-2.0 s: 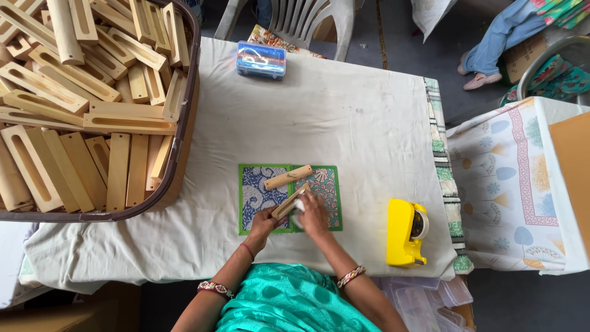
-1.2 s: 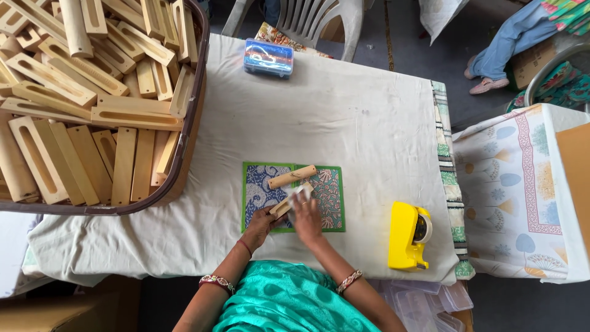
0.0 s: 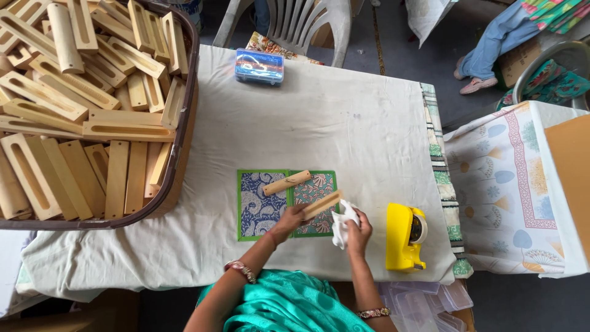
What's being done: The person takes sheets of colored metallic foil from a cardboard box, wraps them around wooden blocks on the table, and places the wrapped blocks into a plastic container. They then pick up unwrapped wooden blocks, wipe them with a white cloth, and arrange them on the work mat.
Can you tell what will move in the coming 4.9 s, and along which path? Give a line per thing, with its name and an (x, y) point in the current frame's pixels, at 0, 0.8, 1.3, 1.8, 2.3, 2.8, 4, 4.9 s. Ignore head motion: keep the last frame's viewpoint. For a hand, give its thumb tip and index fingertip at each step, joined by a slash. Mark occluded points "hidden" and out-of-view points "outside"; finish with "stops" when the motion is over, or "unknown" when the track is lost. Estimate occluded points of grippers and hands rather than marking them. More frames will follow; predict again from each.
slotted wooden block: (322, 205) (336, 200) stops
slotted wooden block: (287, 183) (282, 196) (278, 197) (282, 196) (279, 195) (279, 198) stops
white cloth: (344, 224) (304, 221) (284, 189) (270, 208) (268, 208) (286, 194) (270, 209) (291, 186)
left hand: (305, 207)/(310, 205) (274, 208)/(278, 200) (271, 218)/(274, 205) (270, 216)/(274, 212) (267, 213)/(272, 206) (268, 214)/(271, 205) (271, 218)/(274, 208) (270, 215)/(269, 205)
right hand: (349, 220)/(351, 207) (311, 222)/(307, 208) (290, 194)/(282, 190) (280, 220)/(270, 206) (278, 219)/(268, 202) (284, 209)/(281, 190) (282, 220)/(267, 208) (295, 194)/(290, 180)

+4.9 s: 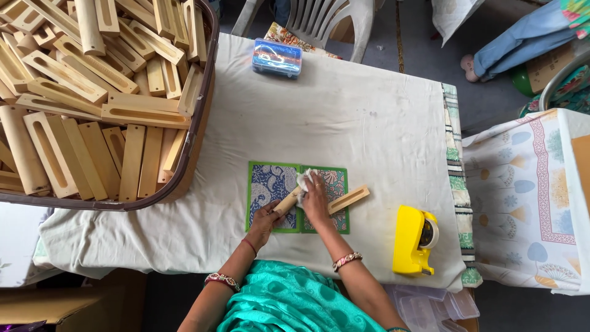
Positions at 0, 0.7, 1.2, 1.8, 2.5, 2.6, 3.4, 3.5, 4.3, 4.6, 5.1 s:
slotted wooden block: (292, 198) (296, 195) (293, 195) (305, 190) (299, 197) (299, 197) (301, 194) (300, 194) (288, 177) (292, 179) (289, 184)
white cloth: (304, 184) (283, 199) (288, 194) (294, 220) (307, 184) (309, 184) (312, 197) (312, 198) (298, 218) (311, 192) (296, 186)
left hand: (281, 211)/(280, 201) (279, 213)/(277, 195) (273, 198)/(283, 196) (286, 206)/(287, 203) (286, 206)/(286, 215) (284, 206)/(284, 215) (290, 204)/(288, 200) (290, 204)/(288, 199) (290, 189)/(277, 171) (292, 181)/(287, 170) (291, 191)/(290, 185)
right hand: (307, 192)/(303, 177) (290, 210)/(282, 196) (295, 207)/(283, 190) (301, 219)/(290, 206) (315, 193)/(305, 181) (316, 189)/(309, 174) (317, 187)/(314, 176) (317, 186)/(314, 177) (303, 208)/(293, 195) (320, 188)/(316, 171) (294, 181)/(293, 174)

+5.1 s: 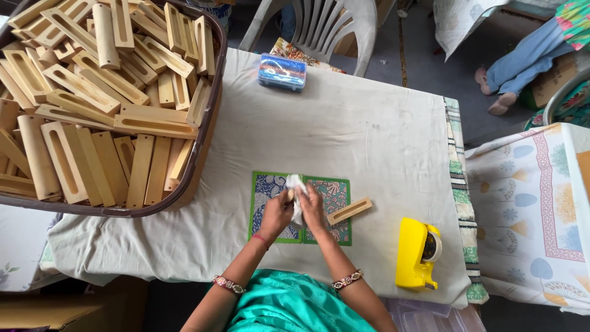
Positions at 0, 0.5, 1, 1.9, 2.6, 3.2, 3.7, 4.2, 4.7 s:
slotted wooden block: (290, 194) (283, 199) (286, 199) (278, 203) (280, 199) (278, 201) (272, 206) (280, 207) (276, 207)
white cloth: (297, 196) (269, 205) (300, 203) (284, 199) (276, 200) (277, 229) (289, 191) (276, 226) (276, 205)
left hand: (292, 201)/(291, 195) (265, 205)/(270, 206) (275, 213)/(274, 203) (266, 208)/(274, 210) (268, 213)/(274, 213) (259, 212)/(270, 208) (263, 212)/(272, 207) (267, 216)/(272, 207) (267, 219)/(271, 210)
right hand: (296, 191)/(294, 185) (275, 211)/(268, 198) (304, 194)/(308, 186) (292, 209)/(282, 193) (284, 210)/(274, 198) (277, 238)/(266, 228) (285, 196)/(279, 192) (279, 237)/(269, 228) (285, 217)/(272, 205)

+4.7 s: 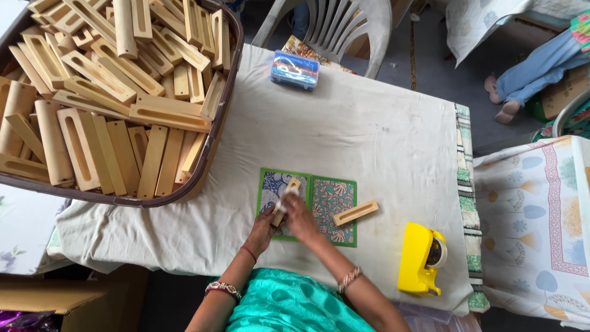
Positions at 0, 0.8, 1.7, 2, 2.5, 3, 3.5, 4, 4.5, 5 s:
slotted wooden block: (356, 213) (356, 213) (333, 201) (313, 200) stops
slotted wooden block: (285, 202) (288, 188) (286, 180) stops
white cloth: (286, 200) (311, 251) (364, 247) (345, 219) (331, 193) (304, 233) (322, 199) (308, 213) (303, 208) (298, 214)
left hand: (275, 214)/(279, 206) (279, 201)/(279, 190) (318, 216)/(317, 202) (301, 218)/(296, 204) (299, 223)/(297, 205) (298, 223)/(296, 206) (297, 226)/(294, 206) (297, 218)/(298, 202) (295, 222)/(294, 212) (290, 221)/(292, 211)
right hand: (294, 212)/(281, 200) (314, 246)/(309, 232) (370, 251)/(373, 233) (352, 218)/(352, 206) (324, 195)/(324, 188) (309, 224)/(302, 213) (323, 204)/(317, 197) (303, 221)/(300, 214) (310, 215)/(302, 207) (299, 227)/(292, 216)

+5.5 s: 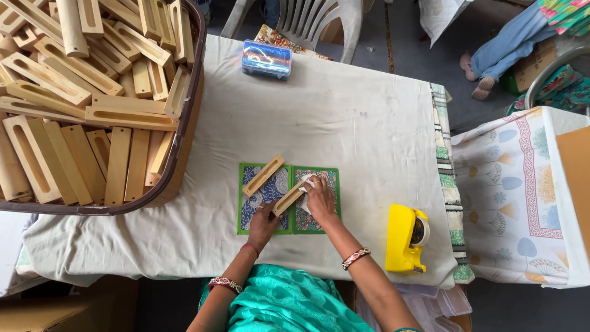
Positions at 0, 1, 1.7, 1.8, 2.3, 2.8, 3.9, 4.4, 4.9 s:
slotted wooden block: (291, 196) (288, 191) (284, 203) (283, 202) (294, 213) (285, 188) (291, 197) (290, 197) (302, 193)
white cloth: (309, 191) (284, 206) (280, 218) (284, 214) (308, 204) (285, 217) (292, 202) (291, 190) (301, 200)
left hand: (281, 218)/(276, 199) (270, 204)/(278, 213) (274, 209)/(278, 217) (274, 208)/(278, 219) (292, 220)/(295, 226) (279, 191)/(286, 190) (279, 187)/(287, 193) (275, 192)/(292, 196) (295, 192)/(305, 207)
right hand: (312, 192)/(306, 186) (289, 213)/(282, 205) (284, 230)/(278, 215) (287, 227)/(277, 214) (307, 183)/(303, 183) (281, 219)/(284, 199) (291, 197)/(291, 180) (282, 210)/(283, 192) (302, 190)/(312, 174)

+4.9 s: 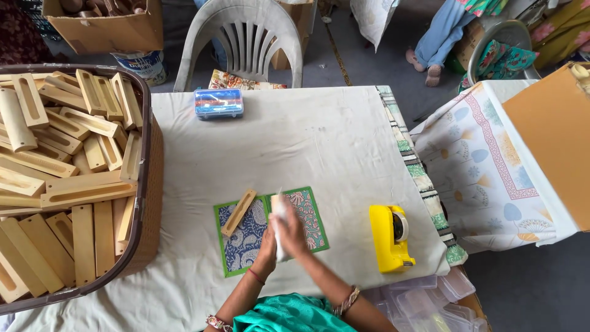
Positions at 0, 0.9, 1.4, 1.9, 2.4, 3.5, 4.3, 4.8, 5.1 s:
slotted wooden block: (277, 218) (263, 219) (270, 230) (272, 234) (309, 213) (304, 212) stops
slotted wooden block: (239, 212) (239, 212) (239, 212) (239, 212) (239, 212) (251, 229) (251, 227) (244, 232) (243, 251)
white cloth: (279, 224) (266, 236) (275, 212) (283, 214) (328, 254) (266, 226) (253, 245) (243, 217) (238, 234)
left hand: (273, 217)/(287, 230) (255, 220)/(264, 215) (268, 216)/(278, 216) (269, 219)/(280, 220) (307, 219)/(306, 206) (249, 251)/(240, 238) (251, 255)/(239, 236) (240, 242)/(250, 251) (249, 253)/(251, 249)
right hand: (278, 215)/(284, 196) (269, 232)/(267, 218) (284, 217)/(278, 208) (287, 220)/(282, 211) (330, 245)/(328, 235) (261, 226)/(253, 221) (262, 250)/(251, 245) (250, 220)/(240, 213) (251, 244)/(236, 234)

